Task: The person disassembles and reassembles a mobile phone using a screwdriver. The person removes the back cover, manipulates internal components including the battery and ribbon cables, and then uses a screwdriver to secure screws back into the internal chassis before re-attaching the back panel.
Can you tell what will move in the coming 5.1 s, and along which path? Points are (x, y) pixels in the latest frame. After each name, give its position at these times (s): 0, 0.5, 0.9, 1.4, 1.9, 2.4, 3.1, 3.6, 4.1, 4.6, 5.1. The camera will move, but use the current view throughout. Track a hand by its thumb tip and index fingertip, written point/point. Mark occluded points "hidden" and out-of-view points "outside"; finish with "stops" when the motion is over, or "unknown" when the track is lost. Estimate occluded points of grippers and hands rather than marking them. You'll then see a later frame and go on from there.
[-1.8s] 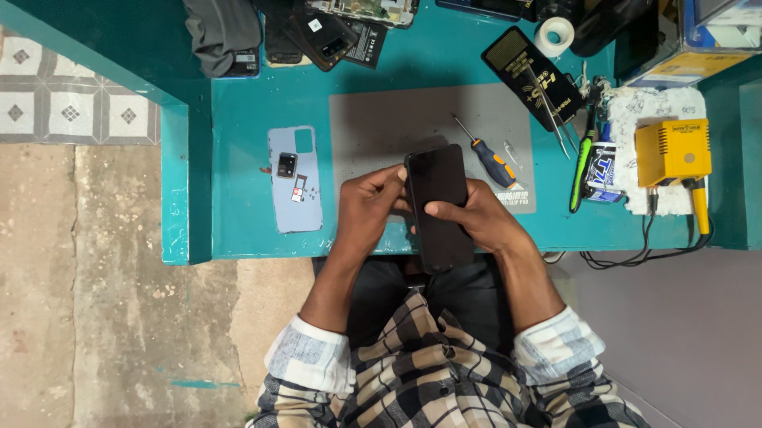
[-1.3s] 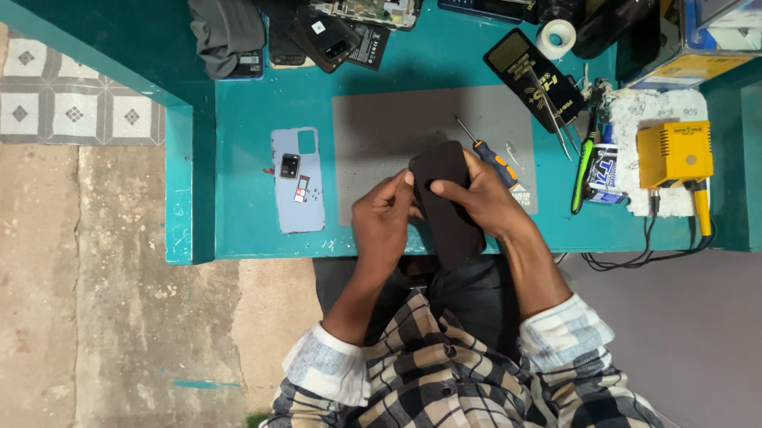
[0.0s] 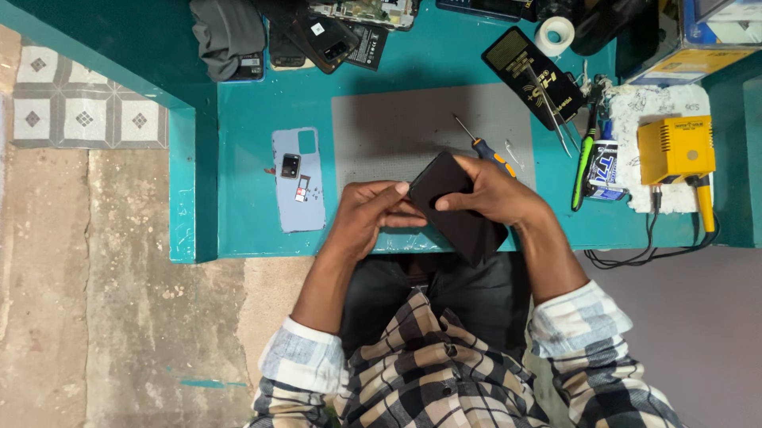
black smartphone with open back: (457, 208) (435, 187) (431, 186) (434, 191) (433, 193) (445, 188) (438, 177) (437, 187) (403, 184) (408, 189) (412, 197)
left hand: (402, 184)/(418, 193) (374, 173)/(381, 189) (378, 175)/(394, 180) (400, 198)/(389, 148) (405, 182)/(389, 144) (405, 155)/(398, 143) (397, 151)/(406, 147) (418, 164)/(431, 144) (378, 155)/(392, 154) (395, 162)/(403, 153) (414, 176)/(417, 169)
right hand: (437, 207)/(428, 178) (420, 204)/(410, 139) (427, 220)/(405, 146) (435, 232)/(411, 156) (427, 208)/(410, 157) (439, 173)/(415, 153) (468, 154)/(440, 162) (444, 161)/(421, 180) (457, 189)/(432, 192) (442, 200)/(441, 189) (448, 199)/(447, 190)

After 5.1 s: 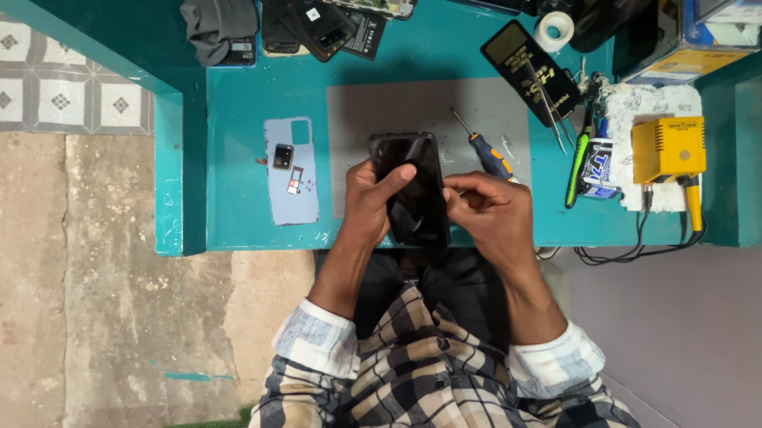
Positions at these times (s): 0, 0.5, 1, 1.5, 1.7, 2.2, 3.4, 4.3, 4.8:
black smartphone with open back: (408, 190) (414, 186) (411, 183) (404, 169) (403, 167) (408, 165) (407, 166) (412, 149) (393, 119)
left hand: (410, 168)/(413, 161) (415, 160)/(418, 149) (413, 157)/(413, 142) (407, 137)/(408, 137) (383, 126)/(404, 146) (371, 131)/(406, 144) (372, 128)/(409, 138) (440, 151)/(428, 88) (418, 138)/(393, 57)
right hand: (445, 193)/(444, 183) (441, 151)/(438, 142) (438, 140)/(428, 126) (406, 180)/(434, 127) (392, 197)/(428, 133) (406, 186)/(427, 131) (407, 183)/(431, 127) (412, 174)/(424, 129) (478, 162)/(493, 130)

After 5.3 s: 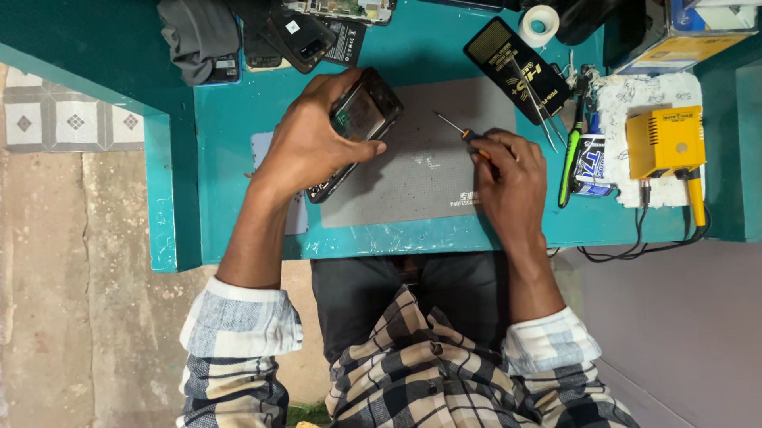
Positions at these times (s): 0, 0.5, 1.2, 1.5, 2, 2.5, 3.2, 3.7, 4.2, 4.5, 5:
black smartphone with open back: (354, 132) (339, 135) (413, 189) (427, 212) (405, 194) (398, 184) (403, 180) stops
left hand: (378, 151)/(351, 68) (363, 155)/(339, 70) (432, 217)/(450, 150) (442, 221)/(466, 175) (422, 209)/(441, 152) (419, 203)/(433, 148) (335, 159)/(334, 142) (334, 161)/(333, 157) (334, 165)/(338, 157) (288, 172)/(285, 166) (282, 195)/(280, 187)
right hand: (474, 158)/(477, 141) (469, 156)/(481, 133) (483, 162)/(483, 151) (530, 157)/(536, 150) (473, 163)/(480, 148) (476, 159)/(480, 144) stops

